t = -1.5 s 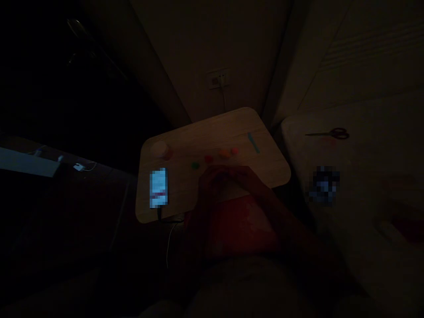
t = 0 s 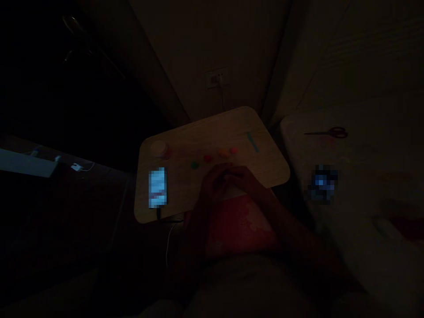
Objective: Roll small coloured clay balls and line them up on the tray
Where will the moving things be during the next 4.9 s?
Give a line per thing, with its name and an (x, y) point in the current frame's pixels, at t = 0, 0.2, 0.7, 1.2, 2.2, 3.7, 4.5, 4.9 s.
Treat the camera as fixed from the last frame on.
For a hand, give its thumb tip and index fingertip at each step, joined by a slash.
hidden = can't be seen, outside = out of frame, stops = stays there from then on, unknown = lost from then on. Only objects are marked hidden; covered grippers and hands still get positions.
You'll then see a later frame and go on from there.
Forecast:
left hand: (231, 181)/(231, 166) (230, 179)/(232, 169) (225, 177)/(230, 171) (229, 181)/(230, 164) (220, 174)/(220, 170) (222, 174)/(227, 146) (220, 168)/(229, 157) (207, 161)/(212, 167)
right hand: (223, 177)/(221, 181) (225, 175)/(220, 177) (222, 178)/(221, 181) (223, 176)/(221, 175) (226, 170)/(221, 169) (191, 187)/(208, 144) (256, 136)/(244, 121) (240, 149)/(233, 161)

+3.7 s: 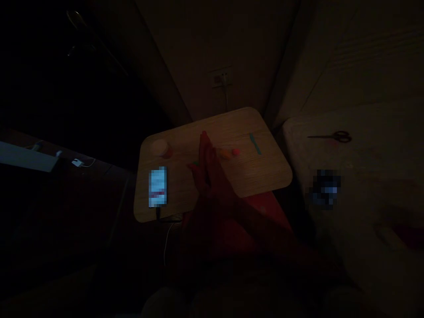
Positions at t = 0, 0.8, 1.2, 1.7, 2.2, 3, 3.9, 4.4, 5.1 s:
left hand: (224, 175)/(230, 147) (222, 169)/(231, 158) (210, 161)/(214, 167) (220, 166)/(224, 159) (230, 177)/(234, 176) (225, 173)/(227, 168) (229, 172)/(230, 168) (223, 168)/(224, 167) (229, 175)/(225, 175)
right hand: (192, 188)/(211, 145) (260, 138)/(248, 122) (243, 151)/(235, 162) (232, 159)/(217, 173) (228, 172)/(227, 188) (223, 180)/(222, 173) (227, 176)/(226, 172) (224, 173)/(222, 172) (225, 176)/(228, 189)

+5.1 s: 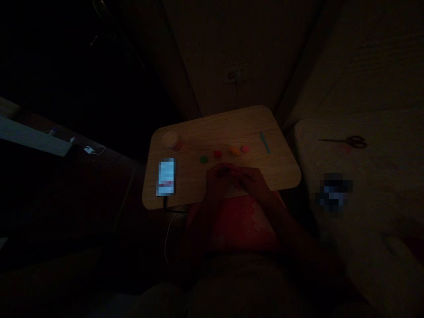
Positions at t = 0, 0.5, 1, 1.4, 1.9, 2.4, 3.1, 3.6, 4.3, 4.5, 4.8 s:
small dark clay piece: (234, 173) (217, 167) (227, 170) (229, 170) (227, 172) (228, 173) (225, 177) stops
left hand: (237, 171)/(233, 171) (225, 165)/(221, 160) (230, 171)/(231, 169) (231, 174)/(232, 166) (229, 172)/(230, 170) (233, 174)/(232, 175) stops
right hand: (233, 172)/(235, 185) (237, 165)/(234, 167) (228, 172)/(228, 172) (229, 171)/(227, 171) (226, 174)/(227, 175) (227, 174)/(225, 176) (228, 172)/(237, 183) (237, 164)/(238, 171) (240, 162)/(235, 159) (237, 166)/(236, 164) (239, 165)/(242, 170)

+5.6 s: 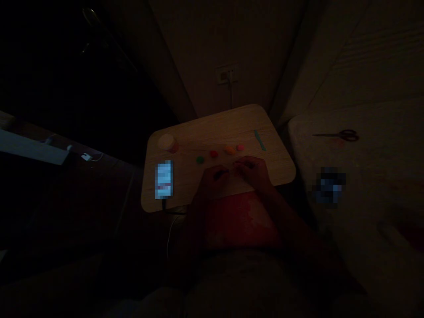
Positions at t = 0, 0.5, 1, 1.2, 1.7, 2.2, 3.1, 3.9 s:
right hand: (233, 165)/(237, 167) (239, 158)/(237, 166) (237, 161)/(233, 160) (233, 165)/(238, 166) (239, 159)/(234, 159) (234, 164)/(237, 164) (234, 165)/(234, 162) (237, 159)/(233, 158)

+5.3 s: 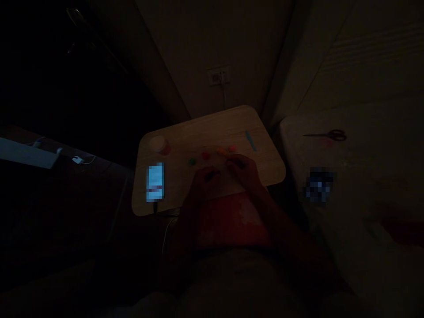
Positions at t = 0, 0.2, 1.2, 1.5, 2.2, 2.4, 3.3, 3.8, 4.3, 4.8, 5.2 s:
right hand: (227, 164)/(225, 159) (228, 163)/(226, 164) (228, 163)/(224, 161) (227, 164)/(224, 162) (230, 161)/(225, 165) (231, 160)/(224, 160) (225, 167)/(227, 169) (229, 162)/(224, 158) (227, 164)/(228, 168) (235, 156)/(236, 162) (231, 159)/(227, 157)

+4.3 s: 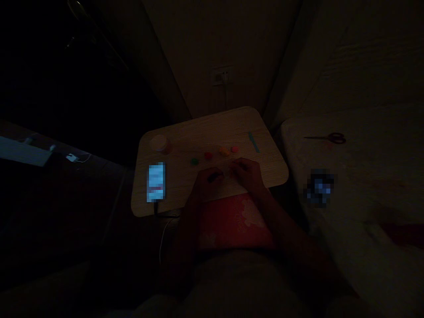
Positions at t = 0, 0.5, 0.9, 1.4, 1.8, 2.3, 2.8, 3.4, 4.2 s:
right hand: (230, 165)/(231, 168) (239, 156)/(240, 163) (235, 160)/(230, 157) (229, 164)/(231, 164) (234, 160)/(230, 160) (229, 165)/(229, 162) (231, 163)/(229, 161) (229, 166)/(231, 163) (228, 167)/(234, 164)

